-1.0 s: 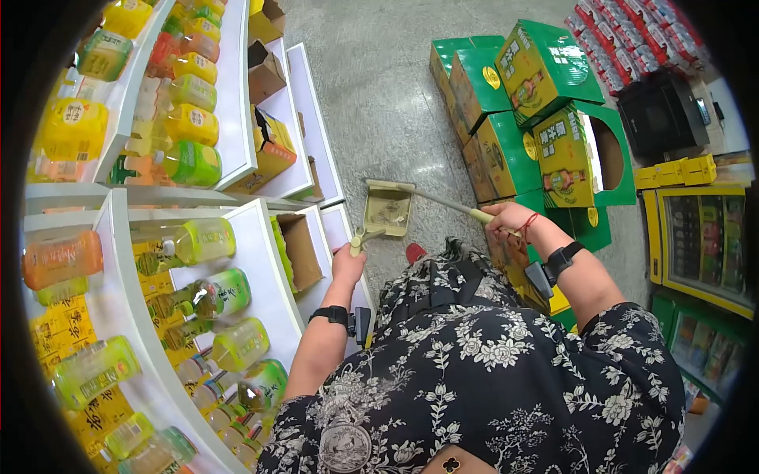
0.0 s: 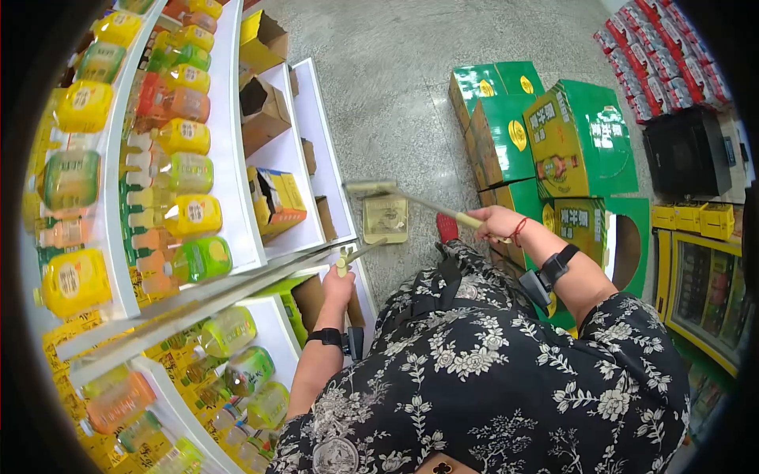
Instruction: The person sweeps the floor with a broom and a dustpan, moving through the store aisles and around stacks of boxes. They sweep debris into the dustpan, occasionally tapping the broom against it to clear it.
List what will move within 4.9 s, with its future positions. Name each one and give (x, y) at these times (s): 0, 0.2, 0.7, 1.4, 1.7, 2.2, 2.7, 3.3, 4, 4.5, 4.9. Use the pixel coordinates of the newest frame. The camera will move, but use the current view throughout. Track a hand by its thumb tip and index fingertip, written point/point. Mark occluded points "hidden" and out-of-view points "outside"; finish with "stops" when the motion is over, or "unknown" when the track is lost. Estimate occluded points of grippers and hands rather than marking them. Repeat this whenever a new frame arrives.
pale green broom: (417, 201) (432, 128) (423, 135) (415, 66) (368, 88) (375, 24) (376, 19) outside outside outside outside
pale green long-handled dustpan: (383, 223) (385, 191) (383, 147) (345, 107) (337, 113) (325, 96) (338, 43) (334, 11) (320, 4) outside outside
left hand: (351, 273)/(349, 266) (355, 244)/(354, 239) (349, 188)/(348, 184) (314, 144)/(313, 142) (310, 148)/(310, 144) (302, 128)/(301, 128) (309, 70)/(310, 71) (308, 32)/(307, 34) (298, 19)/(298, 22) (292, 15)/(294, 16) outside
right hand: (476, 239)/(463, 219) (475, 175)/(468, 153) (468, 159)/(460, 149) (423, 92)/(424, 90) (406, 97)/(404, 96) (401, 38)/(402, 35) (400, 26)/(401, 28) outside outside outside outside

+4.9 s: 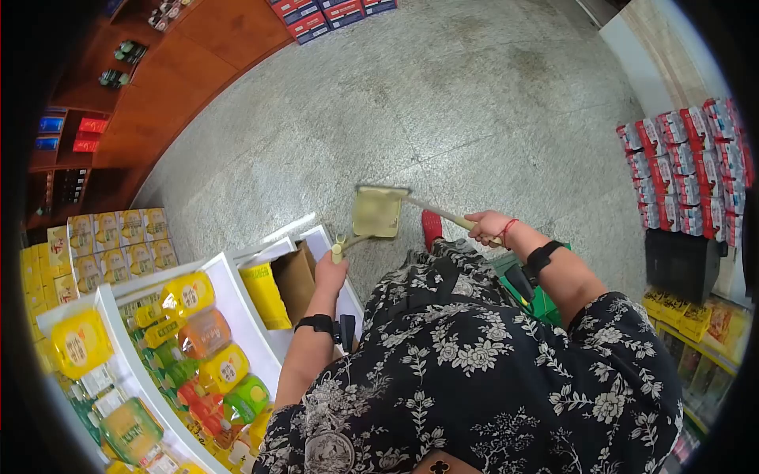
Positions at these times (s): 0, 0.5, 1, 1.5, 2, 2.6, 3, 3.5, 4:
pale green broom: (427, 207) (472, 102) (439, 108) (450, 76) (463, 67) (528, 40) (517, 31) outside outside
pale green long-handled dustpan: (376, 214) (382, 154) (376, 116) (370, 97) (402, 75) (465, 38) (475, 21) (455, 2) (459, 9)
left hand: (342, 261)/(340, 255) (351, 201)/(346, 197) (349, 154)/(346, 151) (342, 124)/(339, 121) (365, 96)/(364, 95) (438, 49)/(429, 49) (466, 31)/(459, 31) (461, 4)/(470, 21) (475, 9)/(480, 25)
right hand: (471, 237)/(464, 220) (497, 136)/(493, 128) (461, 140)/(460, 138) (485, 106)/(487, 102) (482, 97)/(479, 93) (551, 66)/(547, 63) (548, 47)/(542, 50) outside outside

